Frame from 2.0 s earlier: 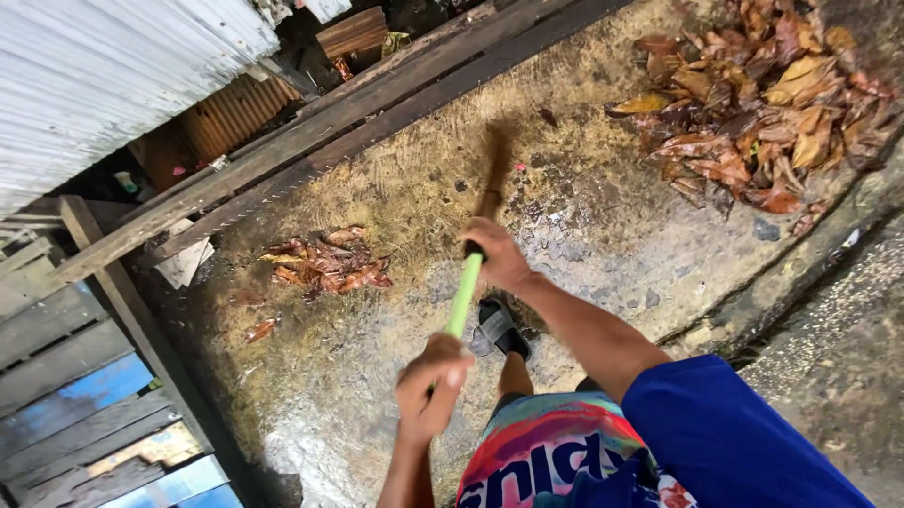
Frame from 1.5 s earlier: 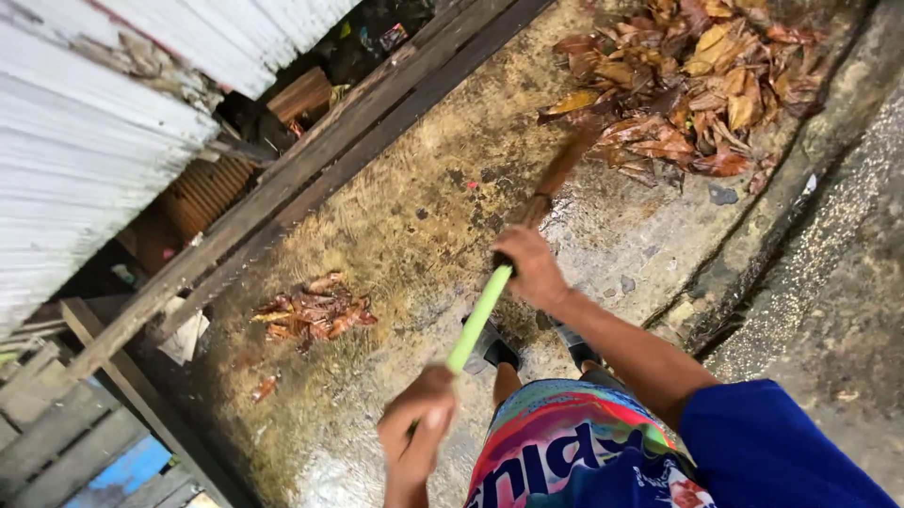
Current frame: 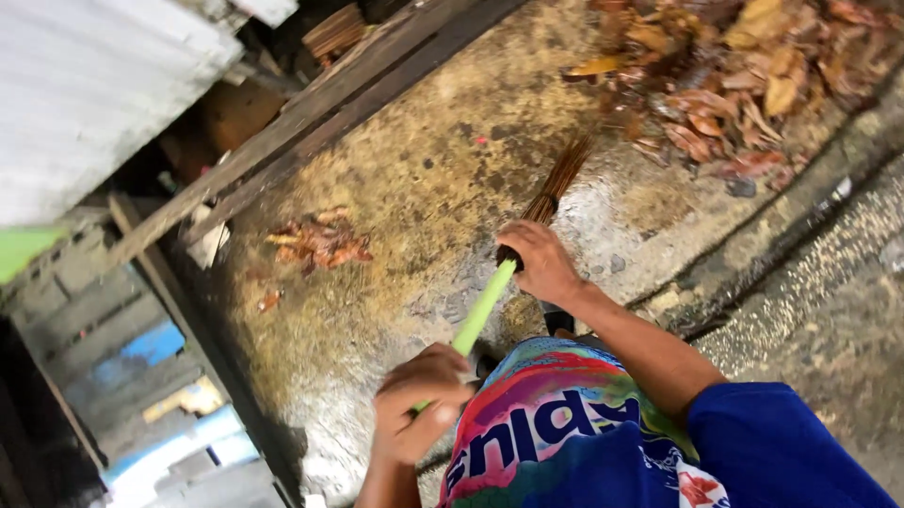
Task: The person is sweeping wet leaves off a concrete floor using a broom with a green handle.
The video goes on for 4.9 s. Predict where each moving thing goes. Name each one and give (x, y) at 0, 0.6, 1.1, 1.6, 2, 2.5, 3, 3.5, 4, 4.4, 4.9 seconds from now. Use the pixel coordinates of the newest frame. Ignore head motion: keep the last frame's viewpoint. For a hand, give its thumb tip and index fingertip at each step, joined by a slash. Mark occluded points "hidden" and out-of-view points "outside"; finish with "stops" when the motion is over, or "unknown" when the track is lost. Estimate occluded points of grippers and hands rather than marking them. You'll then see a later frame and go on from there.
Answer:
stick broom with green handle: (507, 265) (345, 347) (300, 386) (92, 465) (132, 403) (30, 447) (133, 381) (36, 435) (168, 387) (12, 446) (59, 440)
small cluster of wet brown leaves: (319, 241) (319, 241) (319, 241) (120, 331) (156, 292) (85, 321) (183, 286) (116, 323) (200, 272) (102, 318) (79, 327)
left hand: (451, 408)/(463, 393) (291, 480)/(293, 466) (245, 476)/(252, 461) outside (33, 507)/(32, 494) outside (57, 454)/(66, 443) outside (73, 451)/(79, 440) outside outside
right hand: (509, 258)/(500, 242) (383, 324)/(364, 310) (337, 363)/(321, 356) (152, 435)/(131, 432) (174, 386)/(170, 386) (103, 422)/(87, 416) (168, 360)/(166, 358) (111, 392)/(108, 392) (204, 362)/(204, 360) (89, 407)/(80, 406) (118, 413)/(108, 408)

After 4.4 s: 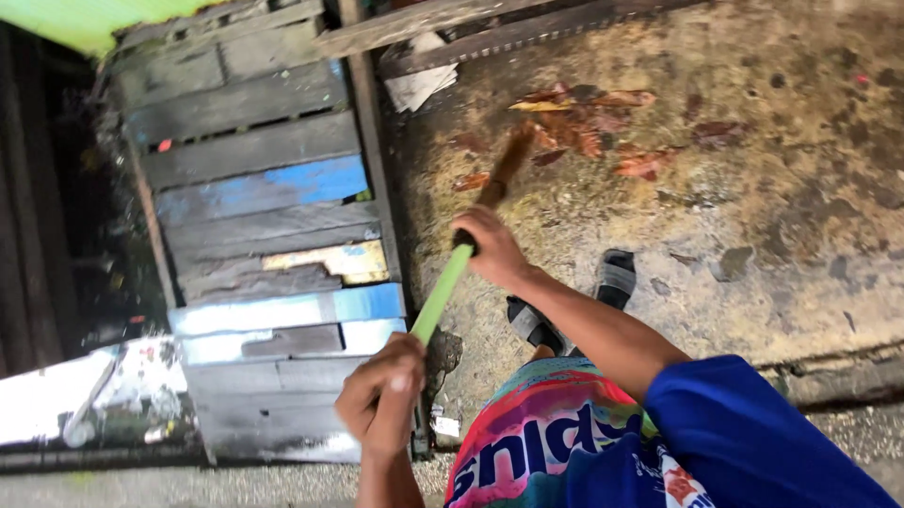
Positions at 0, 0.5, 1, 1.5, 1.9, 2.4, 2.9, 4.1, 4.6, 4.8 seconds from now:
stick broom with green handle: (463, 250) (428, 265) (386, 268) (478, 254) (444, 249) (570, 239) (468, 214) (572, 226) (504, 245) (437, 245)
small cluster of wet brown leaves: (586, 127) (536, 130) (536, 130) (547, 132) (579, 132) (684, 116) (717, 116) (724, 123) (682, 123) (682, 123)
left hand: (404, 380)/(410, 367) (351, 350)/(354, 333) (327, 356)/(332, 341) (406, 315)/(411, 303) (375, 343)/(382, 328) (490, 288)/(498, 277) (431, 314)/(440, 304) (502, 355)/(506, 359) (434, 325)/(443, 316) (341, 358)/(352, 356)
right hand: (456, 238)/(452, 232) (438, 258)/(430, 248) (389, 262)/(383, 253) (485, 240)/(484, 238) (444, 239)/(438, 233) (566, 225)/(566, 223) (450, 205)/(451, 202) (544, 208)/(547, 201) (494, 235)/(494, 228) (438, 231)/(436, 225)

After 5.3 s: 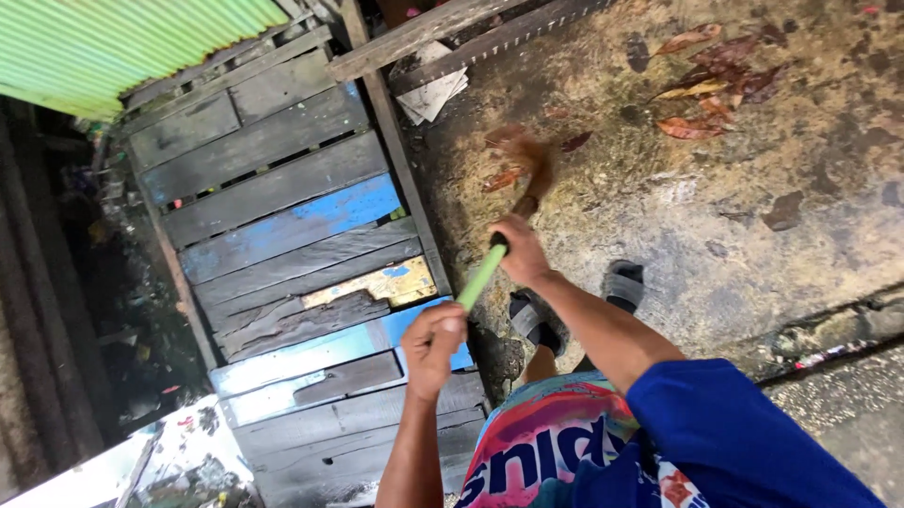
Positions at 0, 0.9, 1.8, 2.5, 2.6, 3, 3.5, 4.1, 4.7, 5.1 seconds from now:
stick broom with green handle: (499, 250) (505, 252) (508, 256) (577, 248) (595, 247) (600, 291) (592, 296) (510, 310) (478, 325) (517, 301)
left hand: (448, 319)/(452, 309) (472, 325)/(475, 314) (525, 402)/(529, 400) (560, 327)/(567, 315) (576, 330)/(583, 318) (637, 454)/(642, 447) (573, 412)/(579, 396) (484, 400)/(488, 389) (479, 468)/(479, 465) (485, 393)/(492, 383)
right hand: (486, 248)/(487, 235) (499, 239)/(500, 238) (484, 254)/(485, 237) (564, 239)/(565, 226) (580, 239)/(582, 227) (559, 278)/(562, 268) (567, 281)/(567, 270) (497, 300)/(496, 292) (467, 320)/(460, 299) (514, 291)/(513, 275)

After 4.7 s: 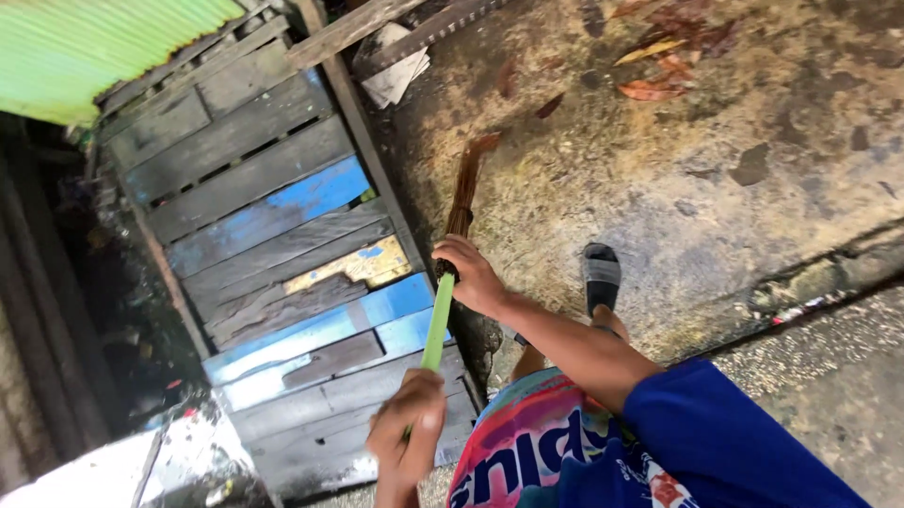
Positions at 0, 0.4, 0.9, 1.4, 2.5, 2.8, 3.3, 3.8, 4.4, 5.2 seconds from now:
stick broom with green handle: (446, 278) (492, 256) (444, 265) (545, 221) (547, 214) (542, 189) (581, 198) (586, 214) (515, 204) (518, 212)
left hand: (437, 408)/(437, 405) (454, 343)/(462, 334) (418, 355)/(425, 347) (498, 324)/(507, 318) (542, 348)/(536, 352) (499, 267)/(501, 259) (545, 315)/(554, 304) (542, 291)/(548, 283) (505, 300)/(509, 289) (527, 314)/(534, 315)
right hand: (445, 280)/(436, 258) (496, 250)/(494, 234) (438, 263)/(433, 249) (533, 212)/(539, 198) (509, 212)/(510, 198) (516, 183)/(517, 179) (551, 189)/(554, 183) (565, 212)/(563, 198) (492, 203)/(490, 197) (495, 218)/(491, 205)

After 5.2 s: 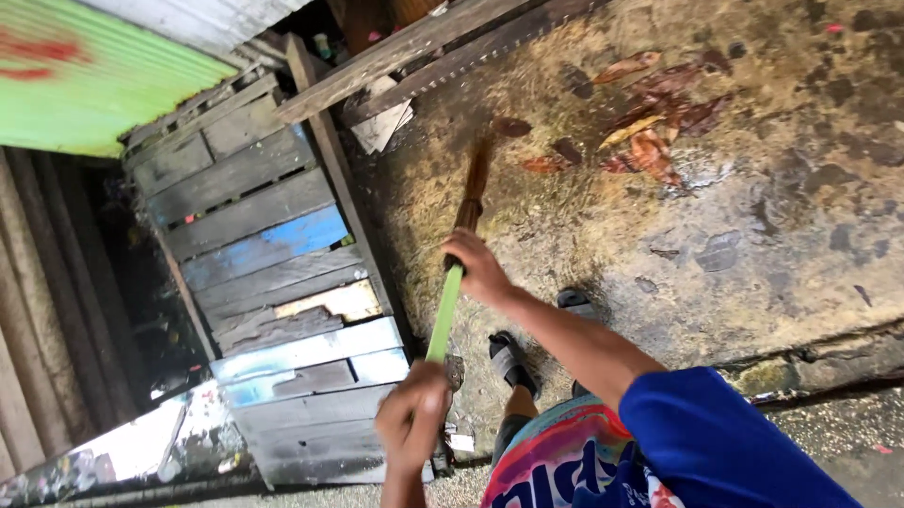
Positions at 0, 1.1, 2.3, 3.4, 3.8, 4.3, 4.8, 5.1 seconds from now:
stick broom with green handle: (455, 271) (607, 287) (721, 330) (842, 350) (840, 320) outside outside outside
small cluster of wet brown leaves: (660, 116) (737, 145) (782, 170) (782, 165) (782, 165) (870, 149) outside (618, 128)
left hand: (433, 392)/(443, 391) (575, 439)/(580, 430) (772, 486)/(788, 475) outside outside outside outside outside
right hand: (446, 265)/(440, 253) (582, 264)/(586, 251) (663, 297)/(665, 292) (752, 306)/(755, 290) (755, 279)/(756, 275) (805, 263)/(804, 257) (840, 247)/(842, 245) outside

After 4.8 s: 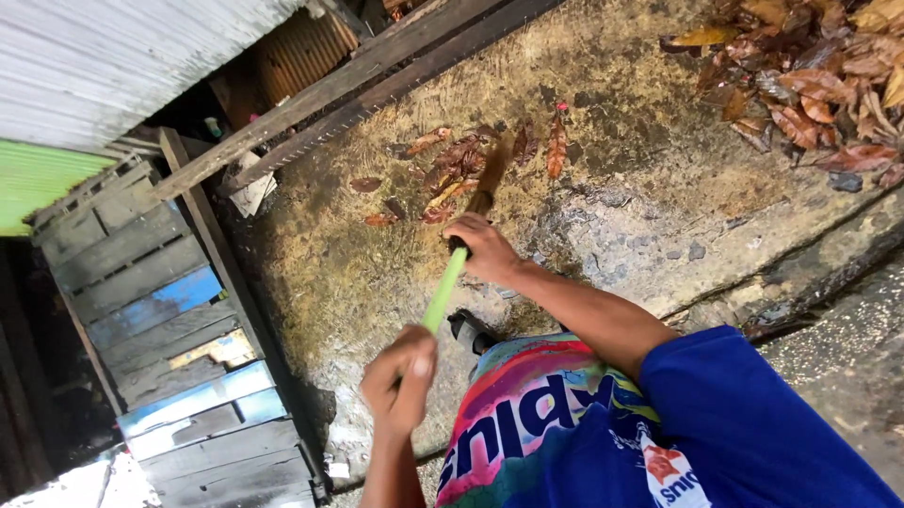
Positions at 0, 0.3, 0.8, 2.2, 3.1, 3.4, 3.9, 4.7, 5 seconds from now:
stick broom with green handle: (459, 253) (493, 251) (558, 244) (622, 262) (338, 314) (292, 318) (314, 319) (333, 313) (404, 288)
small cluster of wet brown leaves: (459, 169) (452, 163) (452, 163) (452, 163) (452, 163) (326, 213) (345, 205) (351, 207) (402, 197)
left hand: (423, 364)/(429, 354) (438, 376)/(447, 371) (497, 326)/(504, 315) (592, 359)/(602, 350) (252, 461)/(252, 454) (214, 442)/(221, 442) (237, 446)/(236, 468) (252, 473)/(256, 468) (345, 381)/(349, 375)
right hand: (450, 244)/(447, 242) (483, 242)/(480, 235) (551, 229)/(548, 226) (599, 258)/(615, 222) (373, 297)/(366, 284) (323, 300)/(316, 293) (341, 301)/(335, 287) (351, 294)/(346, 282) (412, 277)/(407, 266)

